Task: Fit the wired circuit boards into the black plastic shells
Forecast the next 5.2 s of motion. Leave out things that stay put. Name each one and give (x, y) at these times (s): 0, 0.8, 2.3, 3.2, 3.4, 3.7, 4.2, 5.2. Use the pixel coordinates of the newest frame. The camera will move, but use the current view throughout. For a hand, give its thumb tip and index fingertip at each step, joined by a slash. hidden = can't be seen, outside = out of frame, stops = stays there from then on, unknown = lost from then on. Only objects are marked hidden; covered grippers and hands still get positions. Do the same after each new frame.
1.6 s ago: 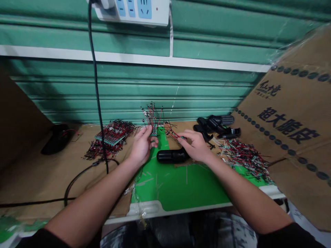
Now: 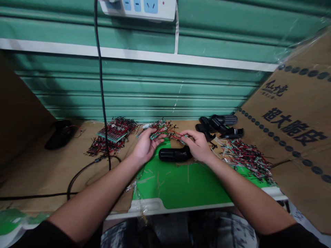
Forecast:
wide strip of wired circuit boards: (159, 130) (161, 131) (160, 131) (156, 127) (156, 127) (155, 127) (155, 126) (144, 123)
strip of wired circuit boards: (178, 136) (180, 139) (184, 139) (183, 140) (183, 139) (184, 139) (187, 139) (191, 135)
left hand: (158, 130)/(157, 130) (162, 129)/(157, 134) (159, 127)/(156, 130) (154, 124)/(152, 129) (154, 124)/(152, 127) (152, 125)/(154, 127) (154, 123)/(155, 127) (141, 122)/(148, 121)
right hand: (182, 136)/(178, 137) (182, 135)/(182, 140) (186, 132)/(185, 135) (185, 134)/(183, 138) (186, 133)/(185, 136) (186, 133)/(185, 136) (183, 136)/(181, 138) (186, 131)/(186, 133)

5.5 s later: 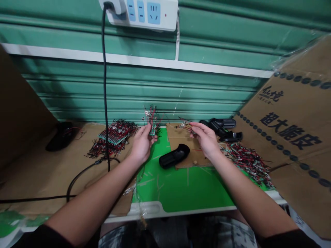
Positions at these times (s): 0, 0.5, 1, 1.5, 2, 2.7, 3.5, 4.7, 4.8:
black plastic shell: (174, 157) (174, 157) (174, 157) (174, 157) (174, 157) (174, 157) (174, 157) (168, 175) (166, 180)
wide strip of wired circuit boards: (152, 125) (146, 133) stops
strip of wired circuit boards: (187, 127) (174, 132) (178, 135) (176, 136) (170, 135) (183, 132) (192, 133) (192, 136) (192, 136)
short strip of wired circuit boards: hidden hidden hidden hidden hidden (157, 125) (165, 141) stops
left hand: (153, 123)/(151, 127) (173, 140)/(170, 135) (176, 141)/(172, 141) (174, 140)/(170, 143) (173, 140)/(170, 143) (159, 130)/(157, 129) (166, 146)/(164, 147) (167, 148)/(162, 151) (167, 148)/(161, 149)
right hand: (191, 128)/(189, 125) (176, 139)/(174, 136) (175, 140)/(177, 140) (176, 140)/(177, 140) (175, 143)/(179, 140) (185, 137)/(182, 132) (193, 135)/(197, 135) (169, 162)/(169, 158) (167, 165)/(167, 161)

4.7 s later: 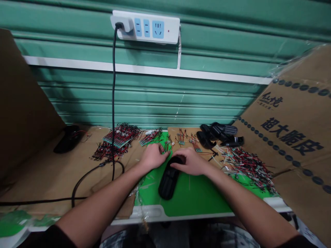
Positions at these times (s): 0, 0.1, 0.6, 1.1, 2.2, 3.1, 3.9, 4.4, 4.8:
short strip of wired circuit boards: (167, 147) (167, 146) (173, 145) (173, 146) (173, 147) (173, 145) (171, 152) stops
left hand: (170, 151)/(164, 154) (169, 152)/(163, 153) (176, 146)/(169, 143) (177, 148)/(171, 146) (178, 149)/(171, 146) (171, 153)/(168, 153) (174, 145)/(172, 147) (175, 145)/(174, 146) (172, 145)/(169, 147)
right hand: (171, 165)/(171, 162) (169, 168)/(170, 164) (174, 147)/(173, 149) (174, 148)/(177, 151) (174, 148)/(176, 151) (174, 147)/(179, 152) (174, 147)/(176, 150) (174, 149)/(174, 149) (175, 147)/(174, 147)

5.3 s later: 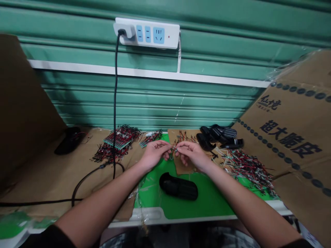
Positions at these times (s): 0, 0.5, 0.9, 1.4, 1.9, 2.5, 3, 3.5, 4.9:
black plastic shell: (178, 187) (178, 187) (180, 182) (174, 152) (164, 150) (170, 155) (171, 156) (171, 155) (173, 158)
single wired circuit board: (174, 148) (184, 140) (182, 141) (180, 143) (177, 146) (174, 150) (174, 150) stops
left hand: (174, 145)/(171, 147) (162, 202)/(174, 173) (169, 187)/(178, 173) (167, 142)/(171, 143) (167, 147)/(167, 146) (175, 151)/(173, 145) (175, 152)/(174, 145) (174, 150)/(172, 143) (178, 151)/(175, 146)
right hand: (177, 148)/(176, 148) (187, 142)/(184, 139) (185, 143)/(182, 141) (180, 145)/(179, 146) (178, 149)/(175, 147) (177, 155)/(169, 150) (178, 156)/(171, 152) (175, 152)/(177, 152) (174, 153)/(178, 156)

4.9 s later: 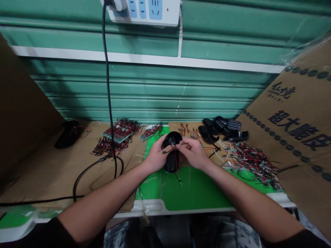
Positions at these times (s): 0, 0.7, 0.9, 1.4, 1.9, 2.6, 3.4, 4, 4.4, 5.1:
black plastic shell: (172, 152) (165, 144) (165, 144) (169, 146) (178, 160) (176, 159) (174, 154) (176, 148) (177, 144) (176, 145)
single wired circuit board: (175, 146) (169, 141) (168, 141) (177, 143) (178, 146) (178, 145) (175, 146) (179, 144) (179, 142) (176, 144)
left hand: (178, 144)/(176, 139) (168, 134)/(168, 135) (168, 134)/(167, 135) (175, 146)/(171, 137) (182, 152)/(182, 144) (180, 150)/(182, 146) (178, 151)/(178, 141) (179, 148)/(178, 143) (180, 154)/(176, 135) (175, 153)/(176, 145)
right hand: (174, 146)/(179, 150) (187, 137)/(187, 146) (178, 151)/(181, 152) (184, 139)/(182, 139) (179, 140)/(180, 140) (183, 141)/(181, 141) (185, 148)/(178, 144) (183, 147)/(182, 144) (182, 146)/(183, 143) (180, 150)/(179, 145)

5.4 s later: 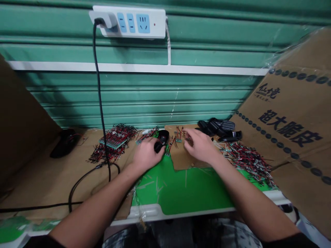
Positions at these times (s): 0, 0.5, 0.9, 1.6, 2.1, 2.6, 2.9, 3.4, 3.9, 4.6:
black plastic shell: (161, 141) (160, 141) (156, 138) stops
black plastic shell: (202, 132) (200, 135) (182, 138) (168, 172) (171, 179) stops
strip of wired circuit boards: hidden (192, 142) (192, 142) (192, 142) (191, 143) (178, 140) (174, 138) (174, 139) (174, 138) (183, 134)
single wired circuit board: hidden hidden hidden hidden hidden hidden hidden hidden (168, 145) (165, 137)
left hand: (164, 148)/(162, 144) (162, 148)/(156, 141) (159, 144)/(153, 133) (175, 160)/(174, 157) (172, 161)/(171, 160) (174, 149)/(174, 149) (173, 147)/(174, 151) (171, 149)/(172, 152) (168, 145)/(168, 149) (165, 141)/(165, 143)
right hand: (186, 141)/(182, 131) (206, 142)/(207, 141) (189, 139)/(196, 139) (188, 143)/(186, 142) (195, 150)/(197, 149) (182, 150)/(186, 143) (173, 146)/(177, 142) (171, 147)/(176, 146) (172, 146)/(176, 147) (187, 135)/(187, 136)

